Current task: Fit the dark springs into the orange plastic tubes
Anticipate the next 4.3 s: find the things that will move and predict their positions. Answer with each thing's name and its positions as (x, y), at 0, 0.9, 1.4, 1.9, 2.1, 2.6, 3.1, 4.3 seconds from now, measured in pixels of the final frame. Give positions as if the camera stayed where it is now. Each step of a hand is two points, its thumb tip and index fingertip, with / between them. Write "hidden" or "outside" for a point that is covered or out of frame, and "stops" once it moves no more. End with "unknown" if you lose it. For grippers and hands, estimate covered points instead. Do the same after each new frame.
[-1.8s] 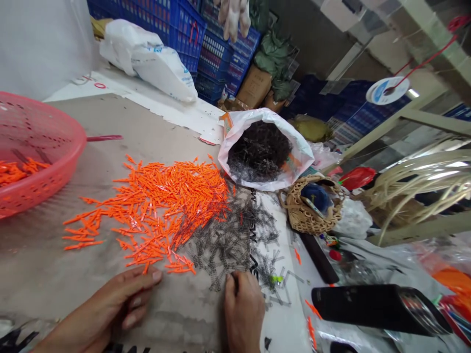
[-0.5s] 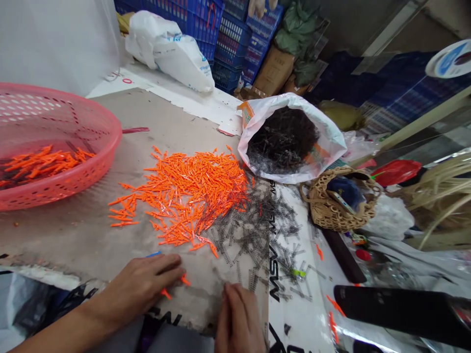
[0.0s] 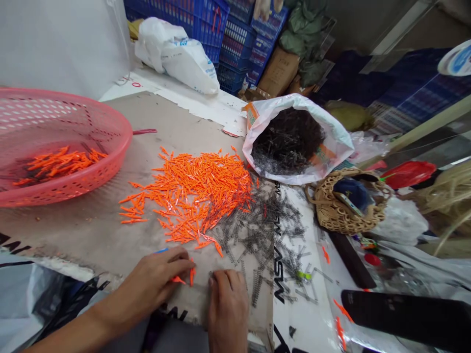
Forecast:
bunch of orange plastic tubes: (179, 280) (187, 262) (183, 266) (184, 266) (181, 267) (165, 241) (181, 256) (174, 273)
orange plastic tube: (192, 277) (201, 276) (201, 273) (202, 278) (192, 278) hidden hidden hidden
left hand: (177, 271)/(193, 273) (206, 276)/(202, 286) (207, 274)/(200, 284) (204, 275)/(198, 291) (193, 269)/(190, 280) (177, 242)/(177, 250) (182, 251)/(186, 257) (202, 288)/(194, 305)
right hand: (218, 281)/(210, 280) (211, 290)/(203, 295) (208, 289)/(201, 292) (207, 283)/(197, 294) (216, 285)/(212, 281) (228, 281)/(226, 275) (210, 282)/(204, 282) (210, 276)/(206, 274)

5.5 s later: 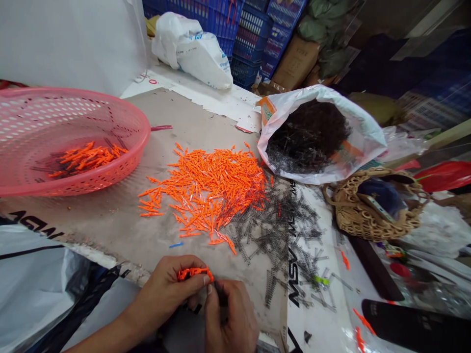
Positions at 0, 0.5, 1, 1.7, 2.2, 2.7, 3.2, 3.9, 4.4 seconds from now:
bunch of orange plastic tubes: (190, 273) (193, 264) (180, 261) (205, 251) (200, 255) (202, 265) (198, 260) stops
orange plastic tube: hidden hidden hidden hidden (214, 271) (216, 282) (215, 274) (219, 266) (219, 268)
small dark spring: hidden hidden hidden hidden hidden (239, 266) (225, 270) (221, 276) (222, 277)
left hand: (213, 277)/(209, 289) (210, 272)/(209, 288) (200, 250)/(197, 261) (205, 248)/(210, 253) (219, 266)/(216, 279) (223, 276)/(222, 286) (221, 268)/(217, 278) (222, 267)/(217, 275) (220, 269)/(218, 282)
right hand: (215, 287)/(210, 292) (216, 281)/(204, 294) (253, 269)/(248, 266) (252, 279)/(252, 269) (277, 244)/(279, 236) (248, 271)/(245, 261) (232, 273)/(226, 274) (225, 283)/(219, 287) (226, 283)/(220, 287)

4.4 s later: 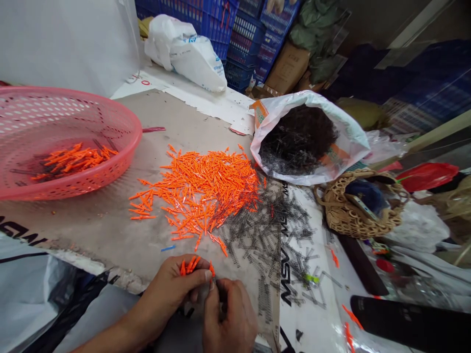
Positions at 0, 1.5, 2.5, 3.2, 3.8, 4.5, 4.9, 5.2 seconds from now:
bunch of orange plastic tubes: (189, 266) (186, 265) (185, 267) (184, 272) (180, 264) (185, 253) (188, 247) (184, 251)
orange plastic tube: (212, 271) (209, 275) (208, 274) (209, 278) (189, 261) hidden hidden hidden
left hand: (212, 272)/(210, 285) (209, 275)/(207, 285) (209, 275)/(204, 289) (210, 278)/(207, 287) (194, 258)/(196, 268) (204, 241)/(212, 245) (208, 253)/(206, 258) (205, 264)/(208, 267)
right hand: (219, 286)/(213, 290) (212, 285)/(209, 290) (212, 284)/(205, 296) (211, 288)/(207, 299) (235, 266)/(230, 266) (247, 275)/(244, 280) (239, 281)/(238, 269) (243, 277)/(242, 270)

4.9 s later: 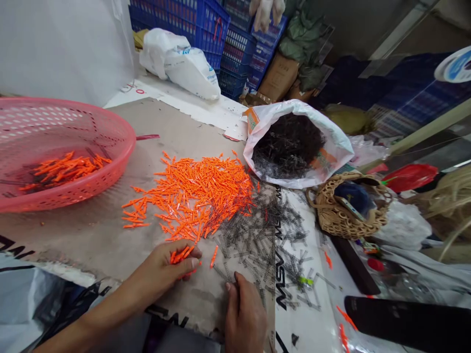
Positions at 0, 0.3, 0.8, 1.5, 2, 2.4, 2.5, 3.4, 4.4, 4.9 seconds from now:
bunch of orange plastic tubes: (181, 255) (177, 259) (174, 262) (178, 265) (184, 274) (184, 272) (186, 269) (173, 263) (178, 272) (178, 272)
orange plastic tube: (191, 271) (195, 277) (195, 274) (198, 277) (202, 285) (203, 284) (205, 281) (196, 274) (199, 280) (198, 281)
small dark spring: hidden hidden hidden hidden hidden hidden hidden (216, 271) (208, 288) (207, 288)
left hand: (201, 260)/(200, 265) (199, 271)/(202, 274) (201, 268)/(200, 273) (203, 272)/(200, 284) (208, 280)/(205, 289) (209, 277)/(207, 288) (211, 276)/(211, 284) (197, 270)/(196, 279) (200, 276)/(200, 285) (201, 278)/(199, 291)
right hand: (234, 287)/(232, 275) (238, 283)/(237, 276) (236, 281)/(238, 273) (238, 282)/(236, 271) (232, 281)/(235, 270) (234, 278)/(234, 266) (231, 278)/(231, 268) (219, 274)/(213, 277) (208, 292)/(204, 297) (207, 290)/(199, 294)

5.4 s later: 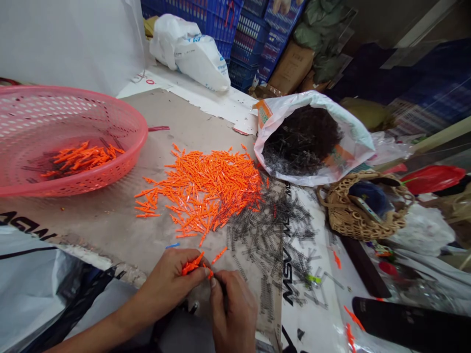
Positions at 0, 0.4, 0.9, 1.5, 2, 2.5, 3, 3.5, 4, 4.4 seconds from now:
bunch of orange plastic tubes: (192, 264) (192, 261) (185, 255) (201, 243) (200, 254) (198, 265) (194, 259) (188, 257) (190, 263) (191, 259)
orange plastic tube: (219, 256) (219, 256) (219, 256) (219, 254) (218, 271) (212, 277) (207, 278) (210, 268) (210, 270) (209, 275)
left hand: (211, 268)/(210, 283) (209, 269)/(209, 282) (205, 261)/(197, 281) (216, 252)/(214, 255) (217, 273)/(208, 281) (215, 296)/(205, 281) (212, 276)/(207, 286) (211, 266)/(207, 280) (212, 270)/(207, 282) (212, 271)/(205, 287)
right hand: (218, 282)/(210, 282) (217, 281)/(209, 286) (208, 283)/(198, 284) (234, 267)/(229, 269) (227, 275)/(221, 277) (218, 274)/(215, 275) (219, 274)/(216, 276) (215, 279)/(211, 283) (216, 279)/(210, 287) (215, 277)/(206, 289)

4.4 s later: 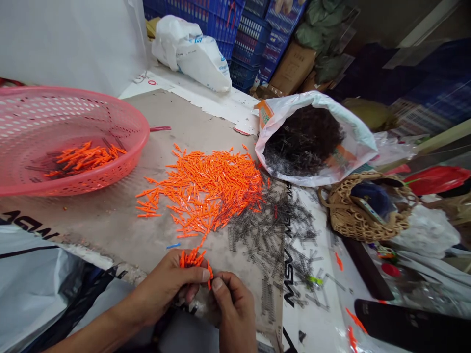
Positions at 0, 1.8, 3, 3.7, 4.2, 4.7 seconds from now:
small dark spring: hidden hidden (222, 268) (216, 275) (216, 275) (211, 275)
left hand: (213, 271)/(206, 287) (162, 210)/(171, 187) (208, 245)/(207, 256) (218, 265)/(212, 271) (217, 267)/(212, 273) (216, 267)/(212, 276)
right hand: (216, 277)/(207, 289) (227, 267)/(223, 265) (226, 270)/(218, 273) (219, 278)/(210, 284) (220, 278)/(211, 284) (215, 275)/(209, 279)

